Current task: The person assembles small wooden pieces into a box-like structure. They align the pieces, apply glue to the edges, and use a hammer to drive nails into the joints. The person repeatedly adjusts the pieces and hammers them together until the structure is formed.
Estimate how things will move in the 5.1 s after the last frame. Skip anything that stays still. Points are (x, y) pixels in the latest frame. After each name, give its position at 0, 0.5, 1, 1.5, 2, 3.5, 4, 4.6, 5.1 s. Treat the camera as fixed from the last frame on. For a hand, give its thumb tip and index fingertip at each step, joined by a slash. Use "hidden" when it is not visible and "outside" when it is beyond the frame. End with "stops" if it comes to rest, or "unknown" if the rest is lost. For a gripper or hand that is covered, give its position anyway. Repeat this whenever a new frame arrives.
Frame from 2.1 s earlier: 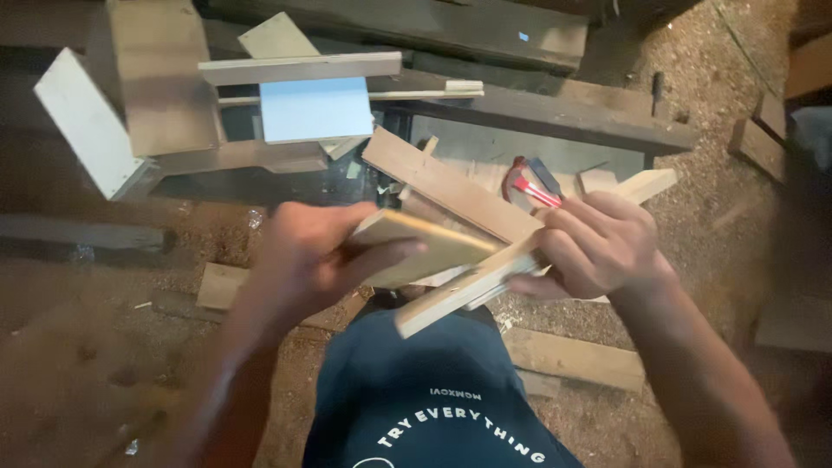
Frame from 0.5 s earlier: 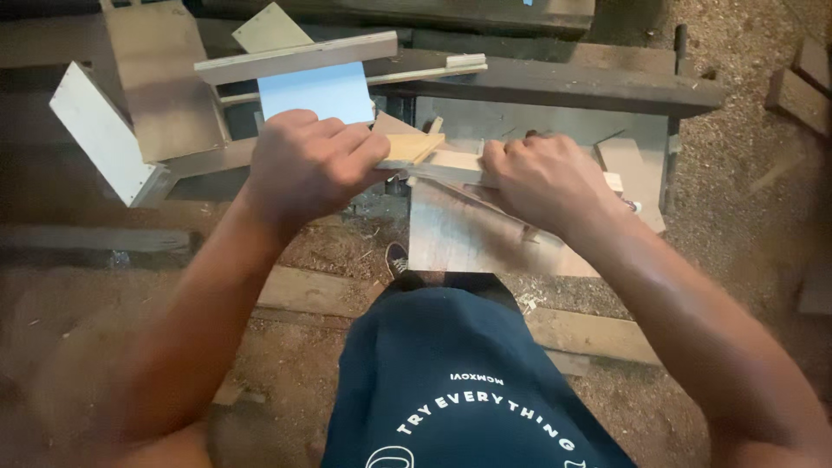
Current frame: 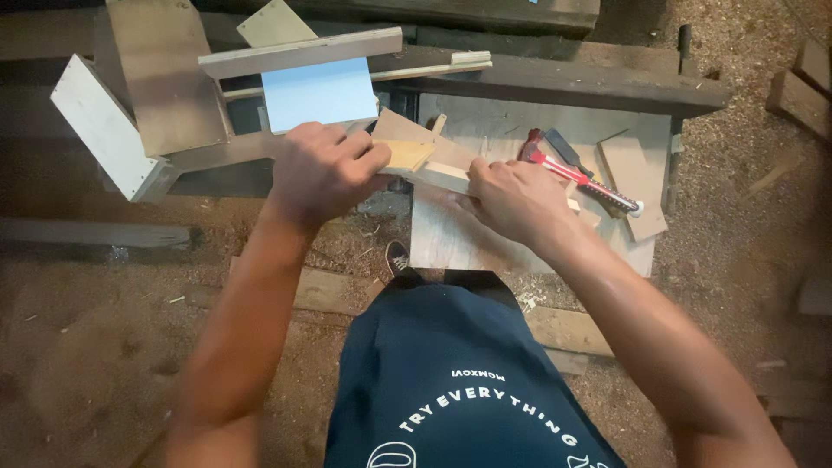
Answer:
square plywood panel: (394, 156) (414, 175) (410, 152) (388, 147) (397, 147) (441, 206) (459, 257) (444, 247) (428, 230)
wooden strip with attached pale panel: (465, 181) (489, 183) (485, 146) (455, 158) (445, 187) (526, 170) (535, 200) (503, 194) (496, 181)
left hand: (399, 163)/(373, 155) (432, 189)/(400, 168) (421, 161)/(395, 158) (402, 146)/(384, 156) (392, 154)/(388, 156) (466, 212)/(434, 138) (494, 216)/(459, 207) (473, 209)/(432, 201) (427, 238)/(416, 233)
right hand: (466, 195)/(490, 182) (478, 208)/(516, 192) (455, 178)/(489, 171) (415, 174)/(445, 178) (418, 175)/(444, 184) (478, 213)/(505, 201) (492, 242)/(516, 233) (485, 217)/(502, 218) (482, 213)/(497, 212)

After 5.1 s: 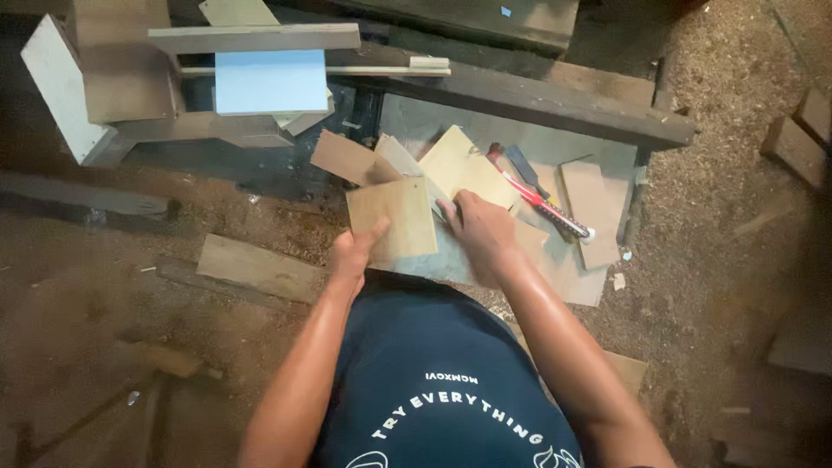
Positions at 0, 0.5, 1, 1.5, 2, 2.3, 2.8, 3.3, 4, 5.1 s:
square plywood panel: (391, 220) (414, 195) (411, 185) (409, 185) (418, 186) (420, 188) (416, 179) (416, 176) (393, 210) (382, 230)
wooden strip with attached pale panel: (452, 175) (442, 150) (452, 139) (452, 139) (452, 139) (452, 139) (452, 139) (452, 139) (442, 148) (422, 175)
red claw hammer: (532, 198) (532, 198) (532, 185) (559, 195) (562, 202) (579, 186) (480, 179) (494, 167) (549, 213) (440, 221)
left hand: (387, 226)/(381, 221) (411, 204)/(409, 208) (408, 195)/(406, 204) (405, 191)/(407, 194) (412, 189)/(413, 197) (413, 190)/(413, 194) (417, 186)/(411, 191) (411, 187)/(402, 192) (385, 216)/(384, 213) (372, 235)/(366, 236)
right hand: (445, 208)/(462, 210) (451, 163)/(463, 154) (535, 208)/(550, 191) (561, 212)/(579, 216) (561, 213)/(575, 226) (570, 199)/(559, 221) (487, 202)/(491, 205) (495, 195)/(498, 193) (542, 229)/(533, 248) (461, 237)/(471, 239)

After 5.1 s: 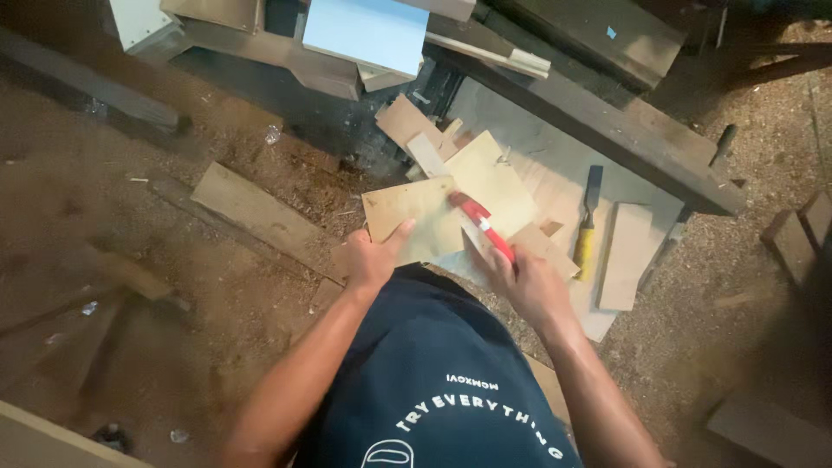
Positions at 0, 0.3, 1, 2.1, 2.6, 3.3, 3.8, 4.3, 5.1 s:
square plywood panel: (413, 220) (412, 225) (420, 210) (434, 206) (422, 210) (439, 218) (439, 218) (436, 221) (466, 227)
wooden strip with attached pale panel: (481, 192) (481, 192) (481, 192) (481, 192) (492, 156) (491, 168) (491, 168) (500, 168) (491, 168)
red claw hammer: (493, 235) (490, 241) (533, 234) (461, 164) (466, 164) (476, 175) (554, 200) (521, 236) (530, 238)
left hand: (411, 225)/(402, 224) (411, 225)/(406, 221) (412, 211)/(409, 212) (395, 201)/(381, 200) (478, 124)/(459, 134) (470, 110)/(458, 122) (471, 101)/(457, 117) (484, 103)/(470, 111) (494, 213)/(466, 198)
right hand: (503, 254)/(508, 256) (494, 255)/(501, 258) (557, 278)/(550, 247) (464, 127)/(473, 159) (461, 140)/(471, 174) (471, 161)/(472, 194) (592, 202)/(587, 237) (470, 199)/(477, 179) (507, 211)/(512, 211)

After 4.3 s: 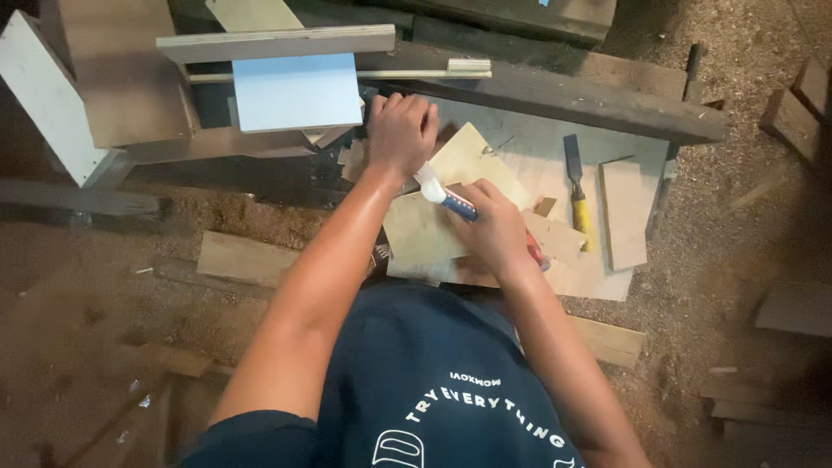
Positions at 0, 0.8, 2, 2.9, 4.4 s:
square plywood panel: (426, 230) (457, 227) (462, 214) (443, 217) (468, 185)
wooden strip with attached pale panel: (471, 166) (473, 214) stops
red claw hammer: (507, 234) (518, 231) (521, 285) (535, 257) (521, 202)
left hand: (436, 107)/(425, 118) (476, 217)/(445, 209) (453, 240)/(464, 230) (468, 217)/(468, 198) (465, 180)/(457, 160)
right hand: (448, 211)/(449, 190) (488, 212)/(493, 209) (501, 248)/(500, 246) (500, 223)/(503, 210) (496, 177)/(504, 177)

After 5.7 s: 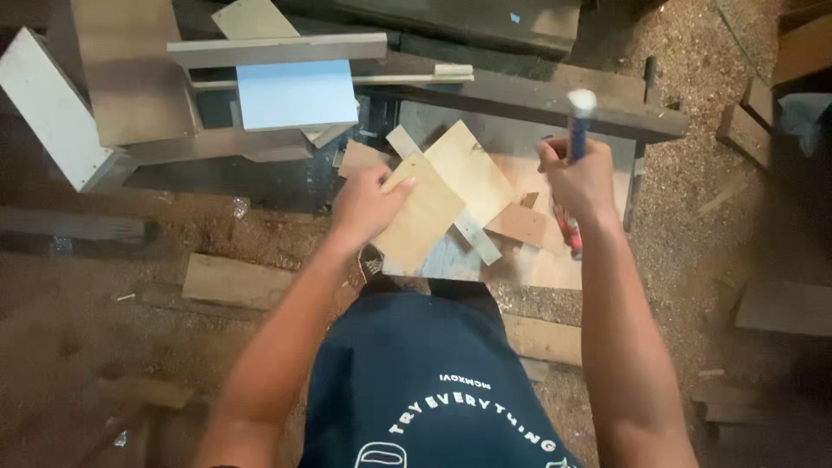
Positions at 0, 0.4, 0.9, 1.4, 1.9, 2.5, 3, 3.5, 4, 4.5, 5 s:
square plywood panel: (416, 212) (380, 247) (392, 202) (433, 172) (413, 190) (415, 198) (385, 232) (381, 214) (410, 232) (491, 211) (488, 219)
red claw hammer: (571, 195) (557, 193) (516, 228) (504, 235) (509, 231) (529, 247) (588, 171) (591, 200) (591, 242) (545, 264) (549, 260)
left hand: (415, 183)/(399, 185) (365, 218)/(358, 230) (357, 196)/(364, 207) (408, 192)/(411, 180) (388, 188)/(409, 195) (394, 169)/(389, 170) (371, 204)/(368, 206) (359, 189)/(355, 191) (399, 210)/(389, 210) (503, 185)/(476, 165) (496, 172)/(463, 162)
right hand: (541, 147)/(540, 151) (543, 130)/(537, 136) (482, 208)/(480, 205) (480, 204)/(495, 189) (474, 208)/(471, 190) (516, 217)/(515, 226) (601, 154)/(617, 154) (611, 171)/(633, 172) (559, 291)/(556, 267) (536, 298)/(537, 289) (551, 279)/(539, 292)

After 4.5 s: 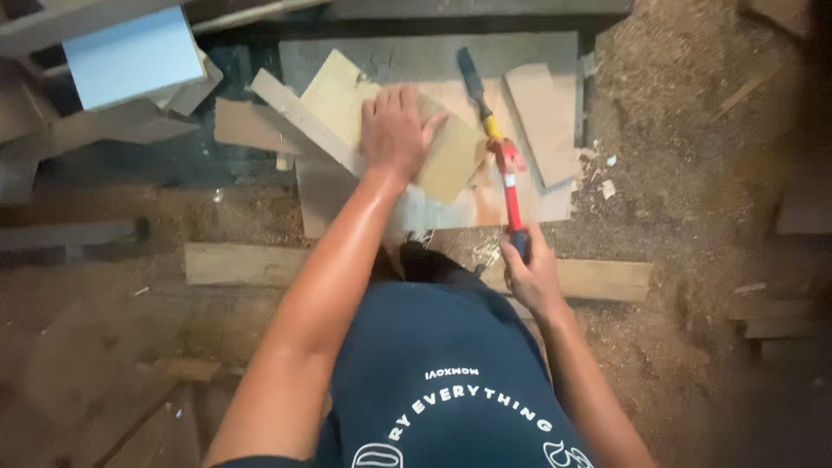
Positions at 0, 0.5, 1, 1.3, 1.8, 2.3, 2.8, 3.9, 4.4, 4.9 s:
square plywood panel: (439, 153) (446, 160) (446, 157) (444, 158) (446, 160) (446, 159) (450, 163) (436, 225) (424, 252) (408, 272)
red claw hammer: (512, 204) (521, 196) (543, 185) (560, 173) (536, 188) (529, 194) (551, 204) (495, 197) (522, 189) (483, 182)
left hand: (445, 119)/(410, 102) (440, 102)/(403, 99) (436, 97)/(405, 100) (434, 97)/(402, 97) (435, 97)/(399, 93) (435, 101)/(402, 99) (435, 105)/(399, 100) (411, 130)/(421, 159) (388, 143)/(403, 179) (402, 191)/(427, 204)
right hand: (505, 246)/(507, 235) (524, 220)/(515, 236) (553, 202)/(536, 230) (566, 193)/(549, 225) (541, 211)/(531, 236) (529, 218)/(520, 233) (534, 223)/(525, 236) (475, 254)/(473, 259) (475, 260)/(470, 259) (425, 255)/(430, 249)

